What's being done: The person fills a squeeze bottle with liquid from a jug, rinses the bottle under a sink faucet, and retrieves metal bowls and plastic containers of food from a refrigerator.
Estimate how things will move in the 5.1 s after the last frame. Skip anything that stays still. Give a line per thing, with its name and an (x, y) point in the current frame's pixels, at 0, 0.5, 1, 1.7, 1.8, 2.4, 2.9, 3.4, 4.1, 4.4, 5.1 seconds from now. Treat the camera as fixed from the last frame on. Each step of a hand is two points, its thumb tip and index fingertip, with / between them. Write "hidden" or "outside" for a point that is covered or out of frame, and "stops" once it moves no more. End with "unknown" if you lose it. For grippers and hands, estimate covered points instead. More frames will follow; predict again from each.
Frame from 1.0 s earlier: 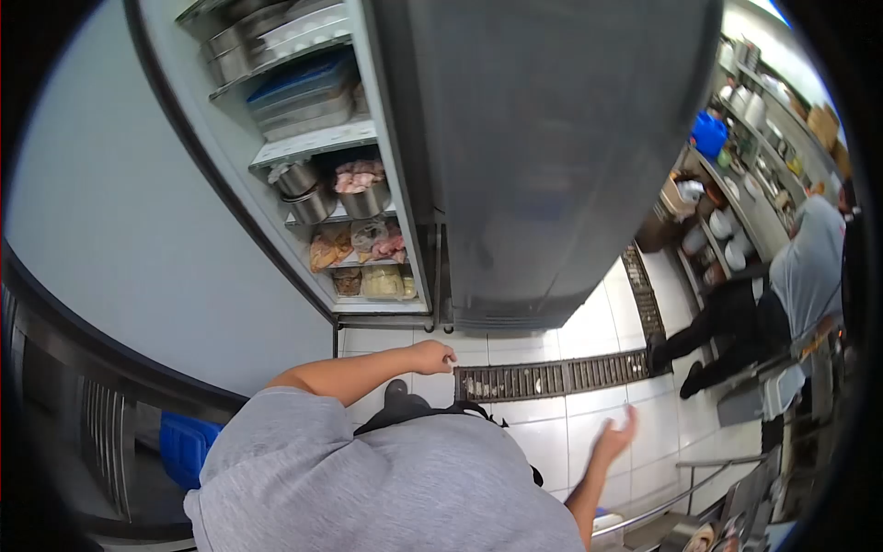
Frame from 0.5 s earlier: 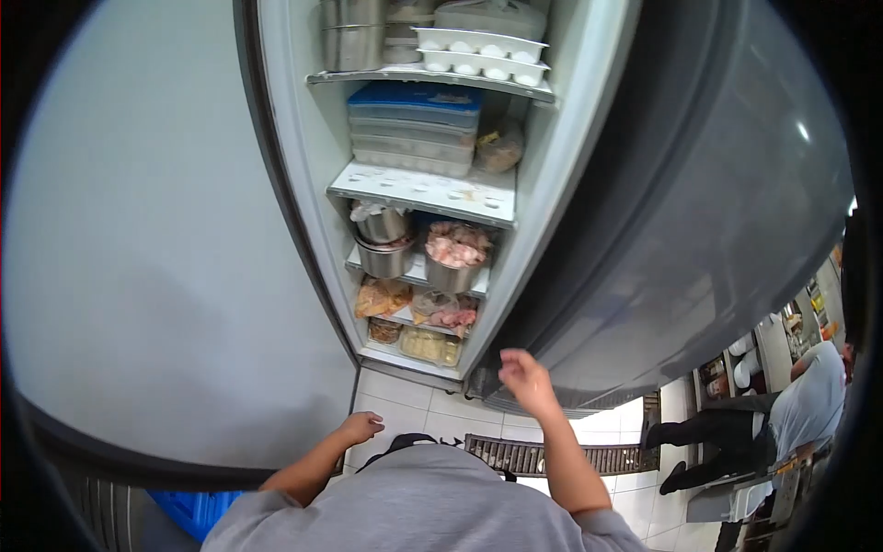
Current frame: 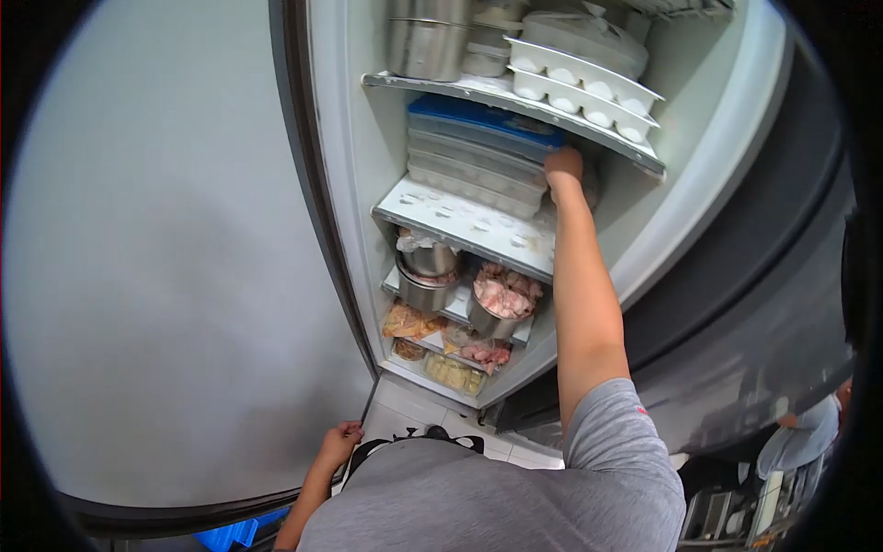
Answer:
plastic food container with blue lid: (484, 128) (479, 125) (490, 130) (466, 264) (461, 269) (463, 265) (462, 267) (464, 265) (464, 263) (464, 263) (469, 269)
clear plastic lid with label: hidden hidden hidden (487, 133) (487, 133) (478, 114) (488, 133) (483, 130) (477, 129) (474, 113) (465, 254)
left hand: (362, 434)/(359, 425) (369, 417)/(364, 410) (372, 388)/(370, 381) (372, 291)/(392, 280) (368, 293)/(388, 281) (371, 298)/(390, 284) (370, 297)/(388, 285) (371, 299)/(389, 286) (373, 301)/(392, 288) (373, 296)/(392, 285) (383, 306)/(386, 289)
right hand: (551, 155)/(559, 147) (551, 113)/(553, 103) (552, 155)/(551, 151) (553, 334)/(564, 294) (578, 308)/(581, 264) (564, 103)/(558, 106) (547, 127)/(561, 119) (536, 104)/(553, 97) (513, 158)/(511, 112) (515, 124)/(507, 106) (503, 123)/(515, 101)

